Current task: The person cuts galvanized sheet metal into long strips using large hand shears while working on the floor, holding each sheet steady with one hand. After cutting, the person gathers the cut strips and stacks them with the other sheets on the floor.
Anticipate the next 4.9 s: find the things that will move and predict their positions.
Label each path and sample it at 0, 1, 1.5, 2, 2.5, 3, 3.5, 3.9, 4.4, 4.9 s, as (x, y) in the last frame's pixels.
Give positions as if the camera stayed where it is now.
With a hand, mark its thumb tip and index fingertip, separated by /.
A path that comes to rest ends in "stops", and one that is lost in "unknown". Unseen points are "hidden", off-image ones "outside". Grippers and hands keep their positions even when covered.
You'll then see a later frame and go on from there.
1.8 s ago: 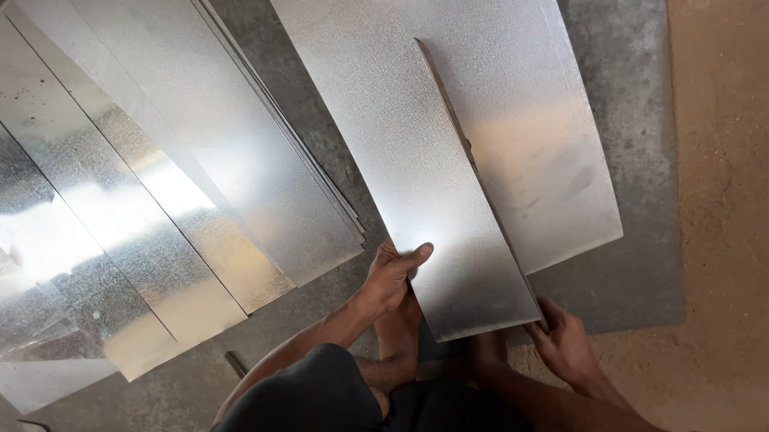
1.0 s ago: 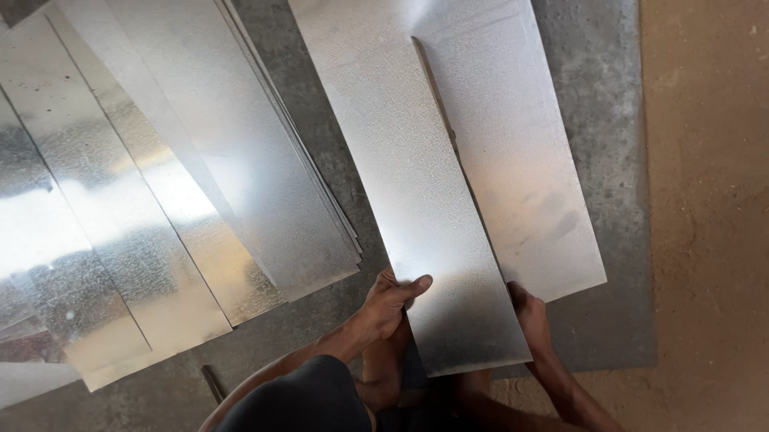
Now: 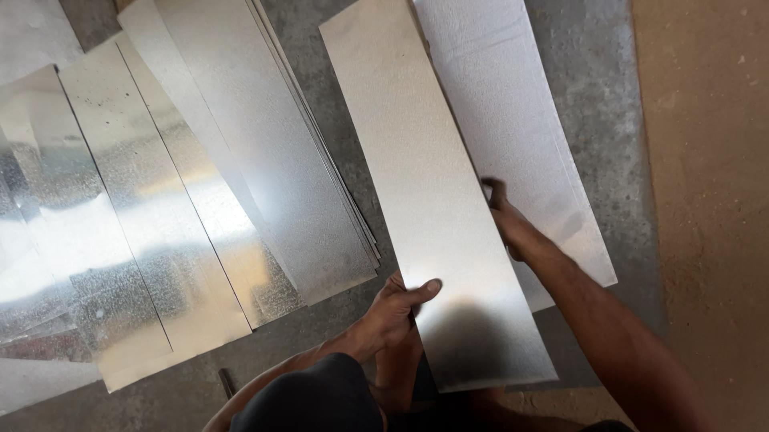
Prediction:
large rusty hand shears: (454, 114) (446, 240) (446, 240) (446, 240) (446, 240) (460, 280) (469, 260) (476, 276) (465, 262) (463, 262)
wide galvanized metal strip: (430, 192) (277, 141) stops
galvanized metal sheet panel: (517, 138) (521, 176) (548, 257) outside outside (415, 101) (416, 55) (417, 97) (450, 136) (456, 143)
left hand: (437, 284)/(441, 275) (294, 230)/(254, 218) (369, 269)/(370, 239) (357, 135)/(365, 85) (372, 120)/(367, 126) (421, 238)/(425, 236) (408, 137)/(407, 131) (409, 160)/(409, 156) (424, 176)/(424, 173) (425, 179)/(423, 178)
right hand: (473, 209)/(490, 190) (539, 253)/(572, 231) (531, 235)/(536, 241) (626, 362)/(646, 357) (745, 364)/(755, 377) (465, 316)/(485, 305) (499, 372)/(513, 363) (517, 400)/(513, 395) (502, 385)/(495, 377) (501, 384)/(495, 380)

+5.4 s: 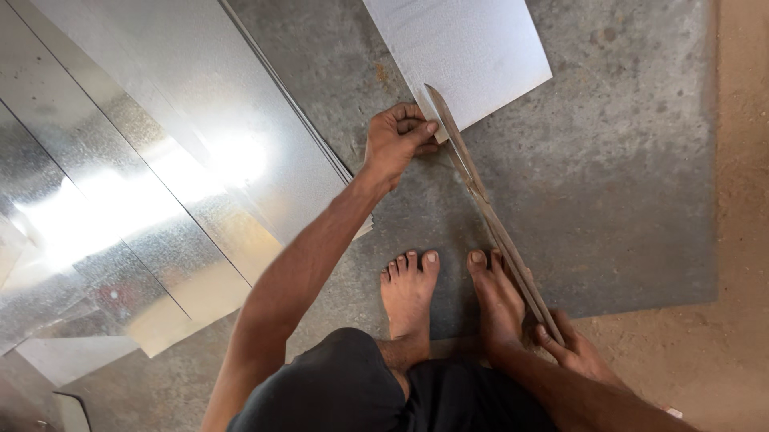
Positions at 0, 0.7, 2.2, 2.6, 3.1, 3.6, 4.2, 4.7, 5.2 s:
large rusty hand shears: (487, 210) (487, 217) (486, 190) (474, 154) (453, 112) (441, 90) (410, 44) (398, 39) (427, 129)
galvanized metal sheet panel: (457, 42) (470, 66) (499, 85) stops
thin metal offcut strip: hidden (453, 123) (427, 127) (414, 120) (419, 147) (401, 156) (398, 188) (414, 224) outside
left hand: (435, 125)/(432, 120) (455, 173)/(452, 169) (469, 176)/(468, 179) (484, 190)/(483, 194) (490, 196)/(492, 198) (497, 206)/(500, 206) (523, 233)/(523, 232) (529, 244)/(530, 237) (198, 193)/(170, 159)
right hand: (538, 328)/(537, 322) (539, 333)/(542, 318) (547, 311)/(558, 319) (553, 294)/(551, 270) (536, 260)/(535, 237) (521, 232)/(524, 210) (504, 188)/(501, 173) (473, 182)/(495, 186) (492, 240)/(517, 217)

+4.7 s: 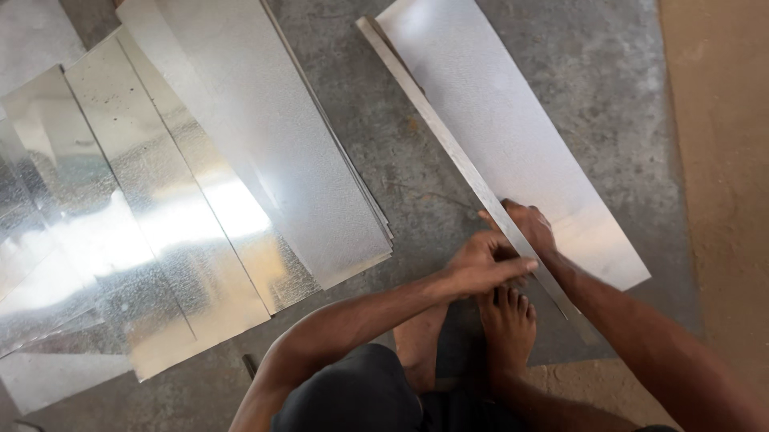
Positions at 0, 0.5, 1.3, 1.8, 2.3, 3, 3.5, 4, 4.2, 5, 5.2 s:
large rusty hand shears: (427, 102) (447, 170) (451, 170) (451, 170) (458, 154) (470, 135) (420, 157) stops
galvanized metal sheet panel: (511, 138) (511, 138) (521, 79) (265, 120) (265, 120) (265, 120) hidden hidden hidden hidden hidden
thin metal offcut strip: (471, 178) (175, 154) (281, 356) (274, 349) (231, 338) outside outside stops
stack of galvanized metal strips: (262, 132) (262, 132) (262, 132) (262, 132) (262, 132) (262, 132) (269, 120) (273, 120) (275, 129) (281, 124) (292, 111)
left hand: (532, 264)/(532, 261) (257, 196)/(239, 167) (330, 387)/(329, 388) (333, 385)/(331, 386) (323, 384)/(323, 384) outside (320, 236)/(285, 242) (327, 223)/(308, 234) (329, 224)/(300, 231) (328, 222)/(299, 207) (350, 205)/(331, 190)
right hand: (482, 218)/(500, 224) (499, 266)/(519, 248) (650, 125)/(635, 137) (434, 195)/(446, 156) (480, 191)/(500, 164) (509, 142)/(523, 119) (369, 204)/(374, 165) (370, 229)/(371, 172) (371, 234)/(369, 172) (391, 231)/(378, 171) (400, 227)/(377, 167)

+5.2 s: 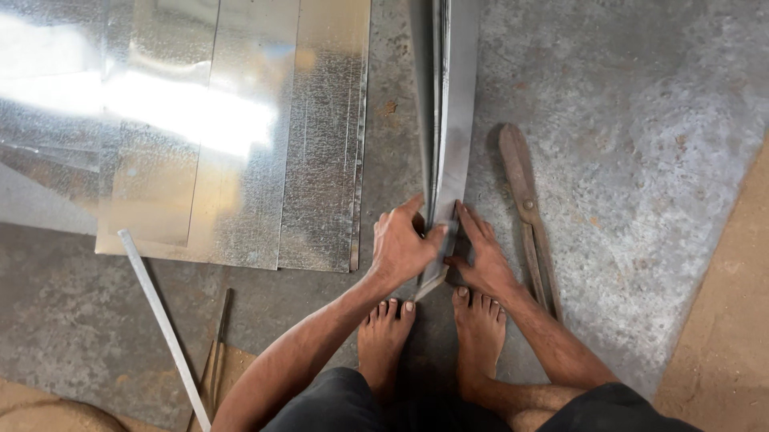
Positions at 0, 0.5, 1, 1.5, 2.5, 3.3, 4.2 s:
stack of galvanized metal strips: (447, 120) (501, 139) (498, 143) (508, 101) (462, 38) (445, 108) (577, 133)
left hand: (442, 227)/(428, 203) (490, 235)/(466, 191) (476, 229)/(461, 192) (501, 217)/(467, 169) (402, 209)/(400, 194) (411, 225)/(406, 223) (290, 164)/(283, 140)
right hand: (446, 263)/(461, 203) (421, 307)/(462, 233) (423, 269)/(471, 210) (441, 239)/(478, 194) (514, 92)/(518, 81) (456, 191)/(449, 190) (653, 156)/(663, 170)

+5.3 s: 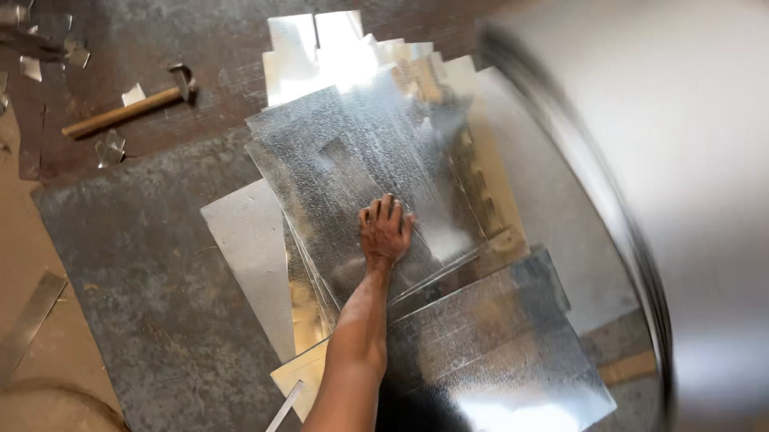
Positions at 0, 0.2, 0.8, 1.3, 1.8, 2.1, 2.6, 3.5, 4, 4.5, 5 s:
stack of galvanized metal strips: (552, 159) outside outside outside outside hidden hidden hidden hidden hidden hidden
batch of shiny metal sheets: (469, 360) (469, 360) (469, 360) (469, 360) (469, 360) (469, 360) (469, 360) (469, 360) (404, 379) (424, 370) (441, 388)
left hand: (410, 214)/(398, 200) (410, 214)/(397, 201) (409, 219)/(397, 203) (405, 222)/(394, 207) (404, 220)/(393, 205) (402, 223)/(393, 214) (333, 392)/(330, 366) outside outside outside outside/(305, 427)

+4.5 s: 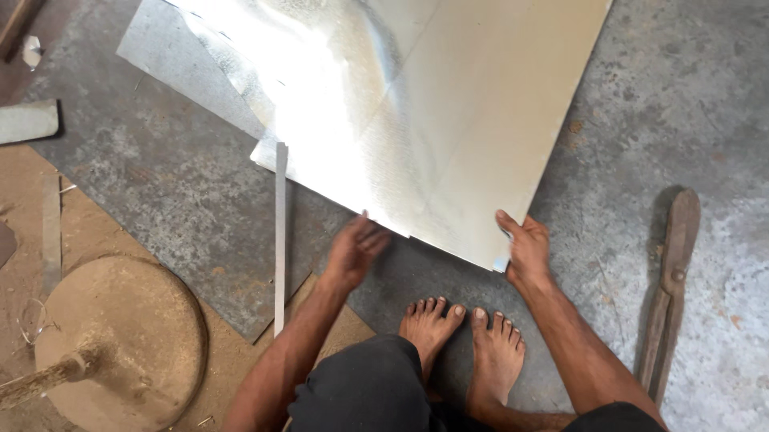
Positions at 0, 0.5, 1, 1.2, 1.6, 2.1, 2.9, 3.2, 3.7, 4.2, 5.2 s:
large rusty hand shears: (670, 300) (670, 300) (670, 300) (670, 300) (670, 300) (702, 306) (587, 326) (590, 314) stops
thin metal offcut strip: (280, 258) (280, 258) (280, 258) (280, 258) (280, 258) (280, 258) (423, 252) (353, 305) (300, 327) stops
batch of shiny metal sheets: (433, 114) (465, 127) (624, 184) (696, 233) (761, 353) (708, 321) stops
fanned pile of shiny metal sheets: (234, 42) (234, 42) (234, 42) (234, 42) (234, 42) (234, 42) (234, 42) (234, 42) (234, 42) (361, 38) (358, 46)
left hand: (360, 214)/(368, 217) (334, 213)/(337, 211) (475, 222)/(471, 226) (561, 257)/(559, 260) (649, 344)/(644, 350) (588, 409)/(588, 411) (398, 272)/(398, 257) (371, 267)/(372, 256) (300, 267)/(291, 258) (356, 148)/(352, 154) (339, 112)/(343, 119)
right hand: (499, 215)/(495, 208) (546, 250)/(540, 245) (712, 351)/(702, 350) outside outside outside outside/(550, 430) (581, 407)/(594, 402) (588, 164)/(596, 157) (452, 55)/(463, 65) (435, 13)/(441, 24)

